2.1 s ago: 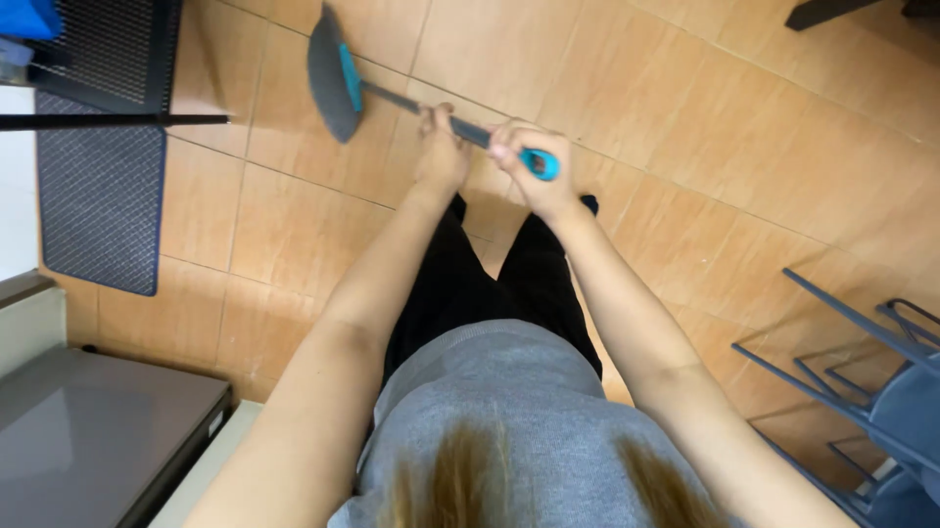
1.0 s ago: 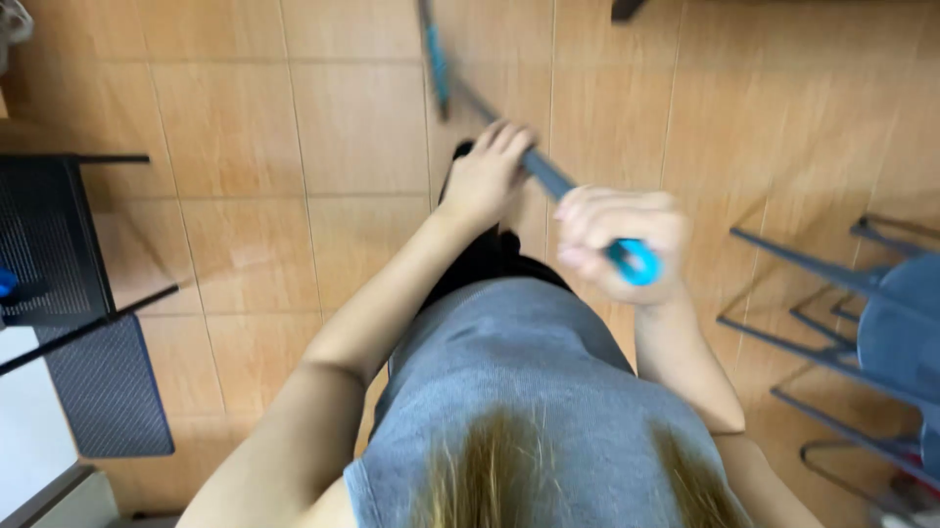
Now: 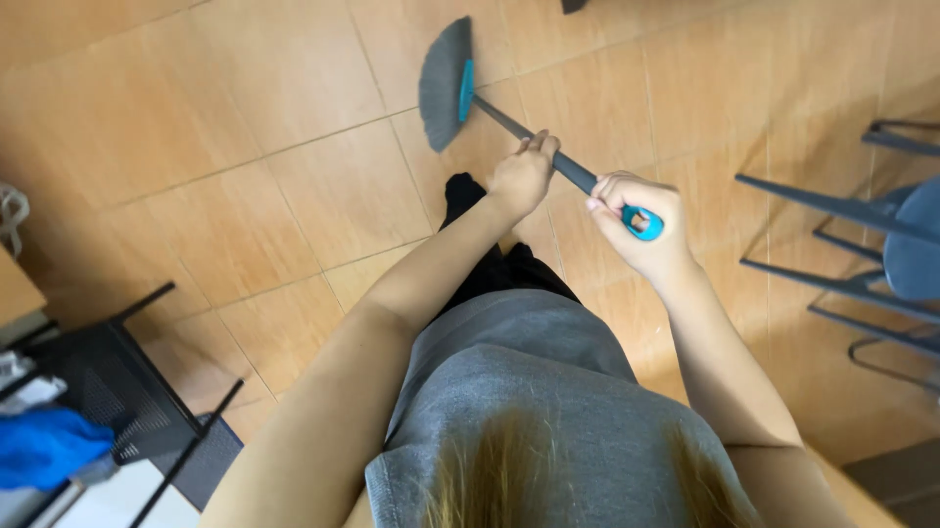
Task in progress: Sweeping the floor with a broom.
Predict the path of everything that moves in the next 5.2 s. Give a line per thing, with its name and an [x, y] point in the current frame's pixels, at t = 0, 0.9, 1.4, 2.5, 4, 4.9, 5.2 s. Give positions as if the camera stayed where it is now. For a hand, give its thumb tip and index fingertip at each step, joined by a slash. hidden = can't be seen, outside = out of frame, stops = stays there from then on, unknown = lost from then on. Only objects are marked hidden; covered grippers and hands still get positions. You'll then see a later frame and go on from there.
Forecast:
grey and teal broom: [524, 135] [582, 115] [879, 86] [881, 104] [922, 53] outside outside
left hand: [544, 165]/[551, 145] [560, 160]/[566, 140] [779, 124]/[802, 109] [777, 151]/[785, 129] [798, 127]/[798, 133] outside outside
right hand: [591, 202]/[617, 222] [692, 172]/[702, 180] outside outside outside outside outside

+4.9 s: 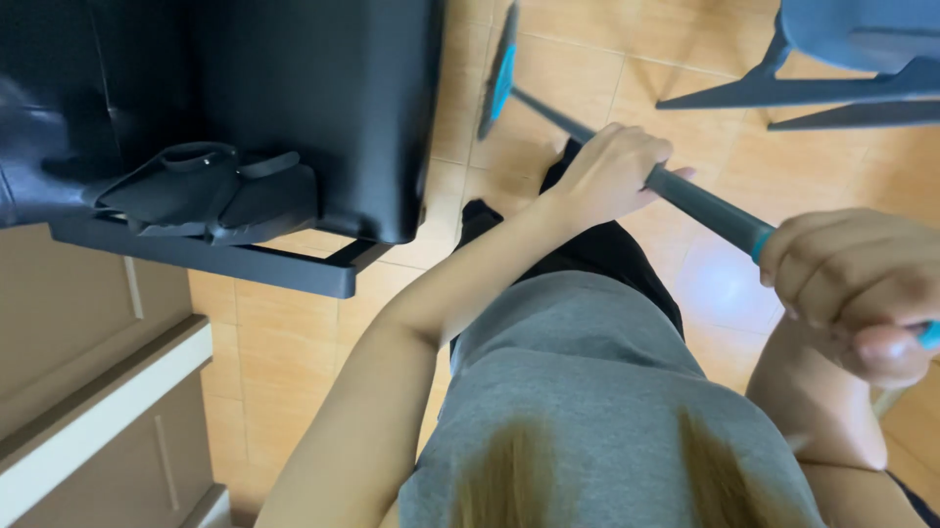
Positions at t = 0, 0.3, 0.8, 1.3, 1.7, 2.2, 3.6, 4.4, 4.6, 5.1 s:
grey and teal broom: [590, 138] [589, 133] [563, 167] [538, 185] [524, 183] [548, 108] [541, 91] [522, 175] [534, 167] outside
left hand: [689, 177]/[647, 177] [667, 147]/[626, 159] [603, 179]/[587, 179] [576, 181]/[562, 184] [556, 184]/[547, 177] [577, 125]/[569, 112] [570, 111]/[558, 102] [556, 182]/[549, 172] [562, 178]/[555, 163] outside
right hand: [854, 340]/[846, 334] [894, 145]/[891, 185] [721, 132]/[753, 158] [649, 138]/[680, 149] [598, 142]/[611, 150] [617, 111]/[621, 96] [618, 114]/[623, 102] [603, 144]/[607, 134] [595, 160]/[599, 152] outside

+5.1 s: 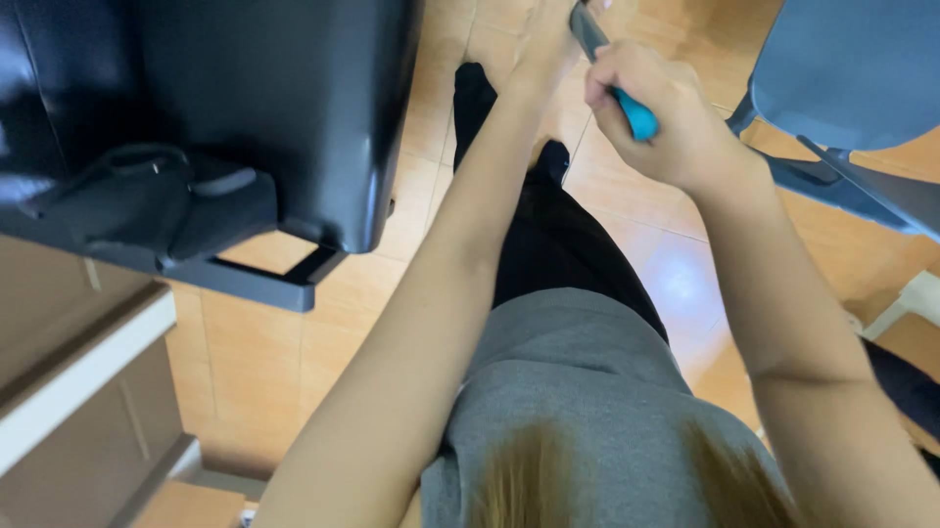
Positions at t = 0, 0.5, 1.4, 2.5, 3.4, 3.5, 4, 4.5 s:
grey and teal broom: [583, 23] [608, 103] outside outside outside outside outside outside
left hand: [616, 22]/[607, 31] [646, 211]/[641, 207] outside outside outside outside outside outside
right hand: [600, 99]/[601, 92] [723, 355]/[724, 314] outside outside unknown

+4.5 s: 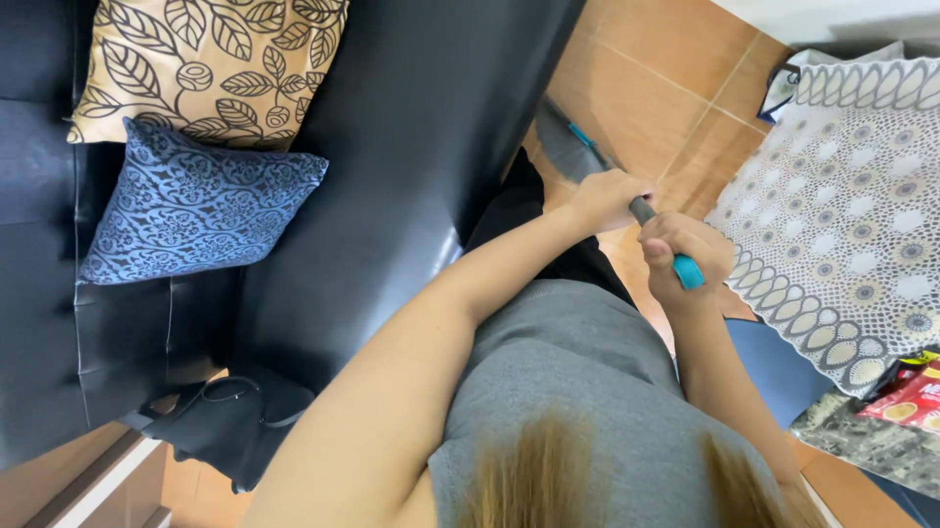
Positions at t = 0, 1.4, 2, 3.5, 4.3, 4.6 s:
grey and teal broom: [614, 176] [666, 215] [727, 150] [736, 139] [703, 81] [846, 45]
left hand: [644, 208]/[643, 203] [724, 259]/[731, 249] [757, 200]/[772, 193] [722, 171]/[724, 164] [744, 111]/[716, 117] [866, 105]/[876, 98]
right hand: [645, 234]/[658, 251] [905, 321]/[881, 338] [883, 329]/[847, 293] [776, 138]/[775, 168] outside/[925, 138] outside

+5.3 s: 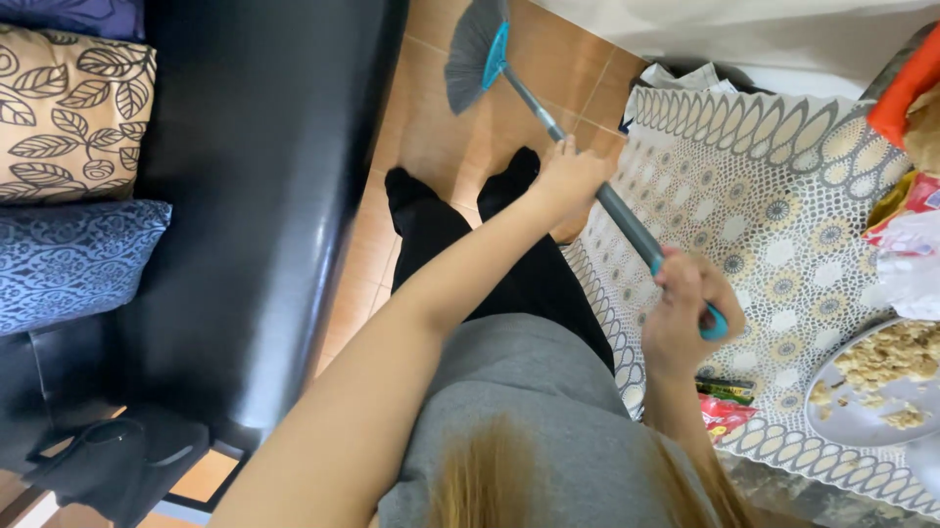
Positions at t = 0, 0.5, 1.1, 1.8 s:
grey and teal broom: [562, 142] [556, 137] [527, 164] [605, 148]
left hand: [593, 182]/[597, 176] [578, 163]/[578, 161] [572, 211]/[574, 207] [647, 180]/[642, 178]
right hand: [690, 269]/[682, 303] [653, 256]/[655, 293] [720, 320]/[711, 340] [708, 255]/[712, 305]

